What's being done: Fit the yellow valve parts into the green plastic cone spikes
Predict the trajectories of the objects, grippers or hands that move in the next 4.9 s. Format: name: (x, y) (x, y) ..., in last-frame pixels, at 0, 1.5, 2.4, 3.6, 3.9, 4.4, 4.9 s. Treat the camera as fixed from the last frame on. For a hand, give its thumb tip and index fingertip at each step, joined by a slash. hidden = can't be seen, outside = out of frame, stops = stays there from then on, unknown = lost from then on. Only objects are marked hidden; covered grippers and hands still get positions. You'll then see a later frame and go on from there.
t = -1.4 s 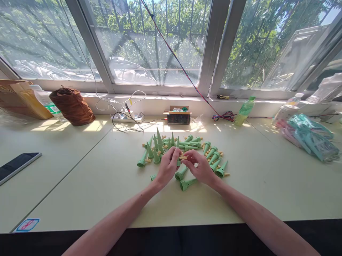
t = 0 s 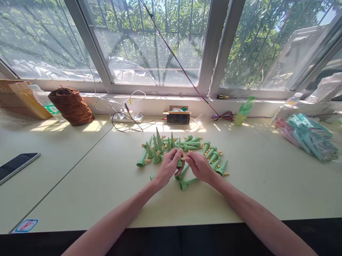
green plastic cone spike: (180, 158) (180, 154) (181, 157) (140, 155) (147, 156) (149, 155) (150, 160)
left hand: (183, 150)/(181, 159) (185, 156)/(177, 163) (186, 158)/(180, 165) (146, 152)/(145, 154) (152, 158)/(150, 161) (153, 162)/(151, 159) (138, 139)/(142, 144)
right hand: (186, 158)/(187, 164) (188, 155)/(191, 167) (192, 148)/(191, 155) (184, 160)/(184, 164) stops

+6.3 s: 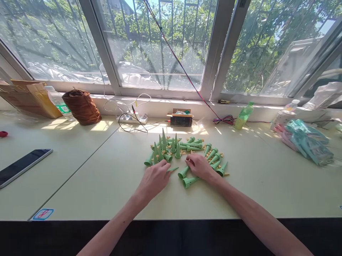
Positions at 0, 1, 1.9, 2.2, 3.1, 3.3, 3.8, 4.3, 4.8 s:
green plastic cone spike: (169, 172) (183, 158) (184, 160) (185, 160) (186, 160) (186, 160) (185, 161) (188, 164) (188, 164)
green cone spike with yellow valve: hidden hidden hidden (172, 141) (172, 141) (176, 138) (186, 129) (186, 139) (187, 154)
left hand: (170, 170)/(169, 173) (186, 158)/(183, 163) (189, 161)/(185, 166) (188, 161)/(185, 167) (189, 163)/(185, 168) (189, 163)/(185, 167) (189, 162)/(184, 168) (191, 166)/(185, 171) (191, 166)/(185, 171)
right hand: (187, 160)/(188, 164) (196, 149)/(193, 151) (189, 139)/(186, 140) (182, 140)/(177, 138) (182, 143)/(179, 140) (184, 141)/(183, 138) (192, 137)/(193, 137) unknown

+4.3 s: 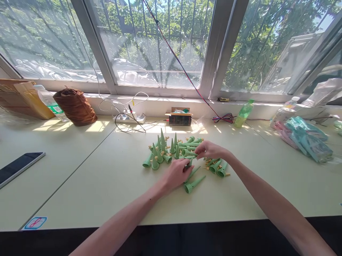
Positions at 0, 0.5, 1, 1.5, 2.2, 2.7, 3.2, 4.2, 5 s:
green plastic cone spike: (189, 164) (189, 165) (188, 164) (187, 161) (188, 161) (187, 161) (183, 155) (180, 153) (180, 152)
yellow valve part: hidden hidden hidden hidden hidden (206, 158) (197, 152) (191, 154) (188, 154)
green cone spike with yellow valve: (187, 139) (188, 155) (194, 158) stops
left hand: (192, 166)/(186, 172) (192, 166)/(185, 172) (192, 165)/(185, 172) (192, 162)/(185, 169) (192, 163)/(186, 169) (192, 163)/(186, 169) (188, 156)/(187, 158) (189, 154)/(181, 158) (187, 153)/(180, 158)

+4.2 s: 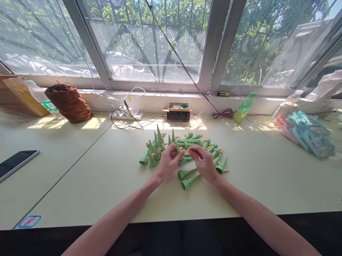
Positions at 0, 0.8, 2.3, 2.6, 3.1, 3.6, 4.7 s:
green plastic cone spike: (177, 150) (176, 149) (180, 151) (180, 150) (180, 151) (180, 150) (185, 151)
left hand: (185, 151)/(178, 155) (184, 149)/(176, 155) (184, 153)/(181, 156) (184, 153)/(182, 155) (184, 153)/(181, 155) (184, 153)/(182, 155) (180, 149)/(183, 148)
right hand: (191, 152)/(188, 151) (189, 153)/(187, 152) (189, 153)/(186, 151) (189, 153)/(185, 152) (187, 153)/(186, 158) (187, 154)/(190, 161) (192, 150)/(190, 154)

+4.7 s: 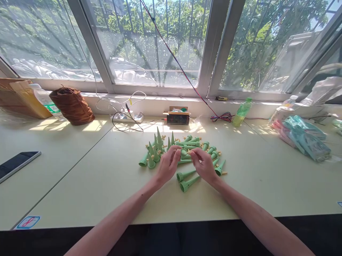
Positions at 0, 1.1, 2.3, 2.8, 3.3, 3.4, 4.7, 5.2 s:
left hand: (180, 152)/(183, 150) (185, 156)/(183, 148) (182, 152)/(179, 164) (188, 160)/(190, 154) (183, 152)/(181, 162) (184, 152)/(182, 165) (185, 156)/(186, 152) (181, 149)/(183, 166)

